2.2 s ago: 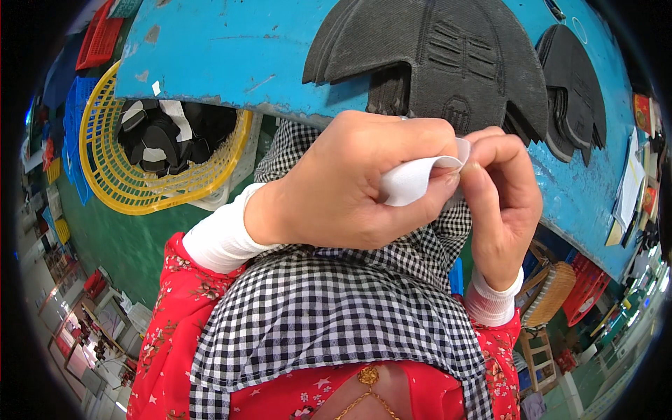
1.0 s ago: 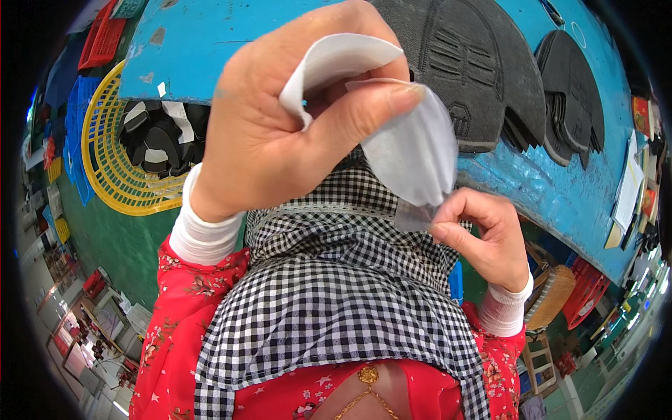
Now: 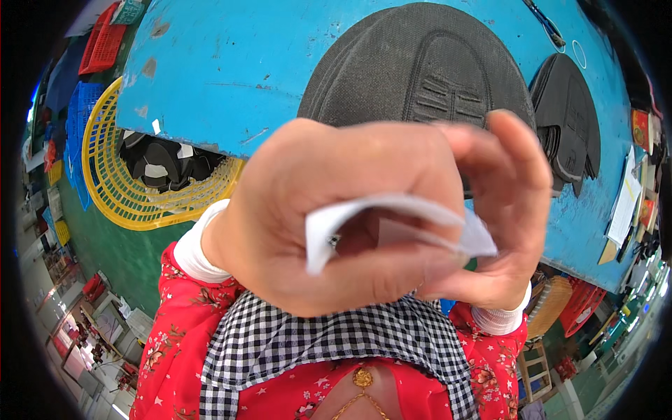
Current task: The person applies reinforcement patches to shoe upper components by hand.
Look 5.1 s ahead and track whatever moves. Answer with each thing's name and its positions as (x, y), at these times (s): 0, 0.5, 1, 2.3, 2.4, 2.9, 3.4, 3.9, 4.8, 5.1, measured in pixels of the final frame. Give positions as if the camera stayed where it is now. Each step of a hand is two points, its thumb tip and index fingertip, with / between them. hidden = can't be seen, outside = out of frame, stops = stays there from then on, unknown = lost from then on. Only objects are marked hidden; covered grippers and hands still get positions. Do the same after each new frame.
white reinforcement patch: (470, 235) (466, 121) (459, 113) (450, 111) stops
bunch of white patches: (368, 215) (403, 120) (405, 113) (353, 73) (358, 76) (396, 162) (392, 162) (391, 142) (310, 76) (318, 75)
left hand: (434, 272)/(414, 243) (406, 103)/(394, 104) (397, 103)/(390, 97) (386, 69)/(410, 32) (380, 69)/(399, 35) (376, 128)/(438, 121) (369, 131)/(423, 117) (378, 125)/(425, 89) (356, 68)/(376, 34) (359, 72)/(378, 40)
right hand: (413, 293)/(491, 114) (508, 136)/(534, 83) (491, 129)/(520, 84) (456, 190)/(498, 117) (482, 183)/(502, 138) (456, 179)/(461, 132) (456, 180)/(466, 133) (474, 179)/(488, 127) (601, 140)/(612, 130) (588, 142)/(602, 132)

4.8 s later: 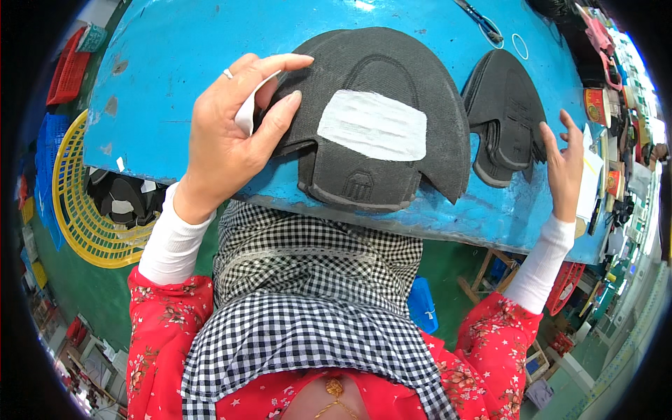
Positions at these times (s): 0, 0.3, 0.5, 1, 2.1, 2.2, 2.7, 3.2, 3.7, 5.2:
bunch of white patches: (250, 107) (258, 105) (262, 103) (270, 104) (251, 104) (208, 95) (194, 175) (345, 206) (377, 230) (364, 210)
black shoe upper piece: (512, 107) (514, 106) (535, 106) (530, 111) (548, 112) (470, 109) (380, 106) stops
left hand: (291, 94)/(307, 60) (295, 97)/(310, 65) (298, 93)/(315, 63) (304, 96)/(320, 67) (295, 91)/(311, 61) (255, 79)/(260, 38) (186, 182)/(290, 62) (390, 339)/(382, 122) (333, 283)/(338, 244) (344, 250)/(351, 256)
right hand: (550, 124)/(561, 112) (538, 128)/(551, 116) (570, 138)/(575, 134) (556, 140)/(550, 125) (554, 141)/(552, 116) (523, 138)/(531, 108) (500, 128)/(519, 95) (336, 245)/(342, 230) (390, 253)/(395, 238) (386, 246)/(381, 237)

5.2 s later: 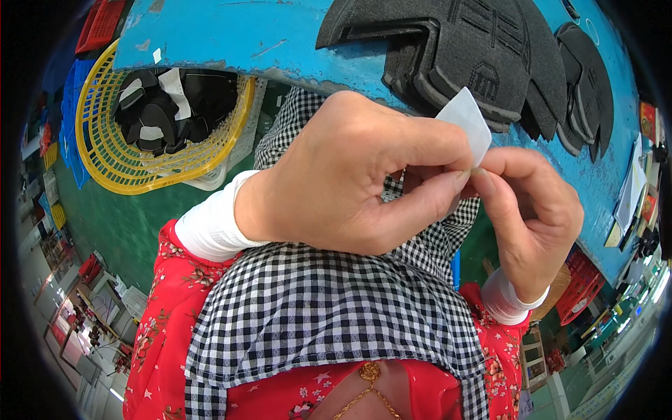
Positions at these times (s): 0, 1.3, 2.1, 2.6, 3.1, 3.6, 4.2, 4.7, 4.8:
bunch of white patches: (465, 128) (484, 144) (480, 148) (464, 178) (350, 86) (443, 144) (402, 92) (385, 69) hidden
white reinforcement patch: hidden hidden hidden hidden (585, 236) (484, 222) (482, 204) (507, 106) (513, 69)
left hand: (435, 171)/(441, 180) (447, 184)/(444, 179) (471, 178)/(450, 167) (459, 161)/(437, 166) (326, 10)/(323, 27) (485, 223)/(495, 196) (483, 117)/(477, 107) (455, 92)/(437, 91) (462, 55)/(439, 49)
right hand: (482, 177)/(477, 166) (487, 166)/(481, 149) (488, 175)/(483, 161) (482, 189)/(493, 164) (604, 251)/(611, 238) (515, 192)/(539, 178) (514, 188)/(534, 178) (546, 120)/(563, 115) (550, 95)/(567, 85)

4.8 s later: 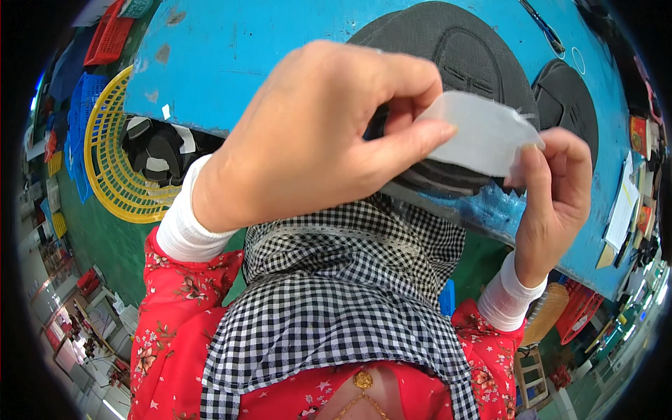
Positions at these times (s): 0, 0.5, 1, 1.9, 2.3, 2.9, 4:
white reinforcement patch: (481, 133) (502, 192) (428, 222) (293, 202) (295, 198) (420, 199) outside
black shoe upper piece: (465, 76) (465, 76) (465, 76) (447, 220) (436, 218) (455, 107) (455, 107)
left hand: (430, 129)/(409, 124) (429, 196)/(431, 188) (373, 232)/(362, 224) (386, 241)/(386, 232) (388, 243)/(383, 236) (378, 216)/(376, 211) outside
right hand: (521, 150)/(539, 138) (524, 178)/(551, 169) (513, 201)/(527, 197) (522, 242)/(531, 251) (519, 260)/(527, 265) (589, 158)/(590, 147) outside

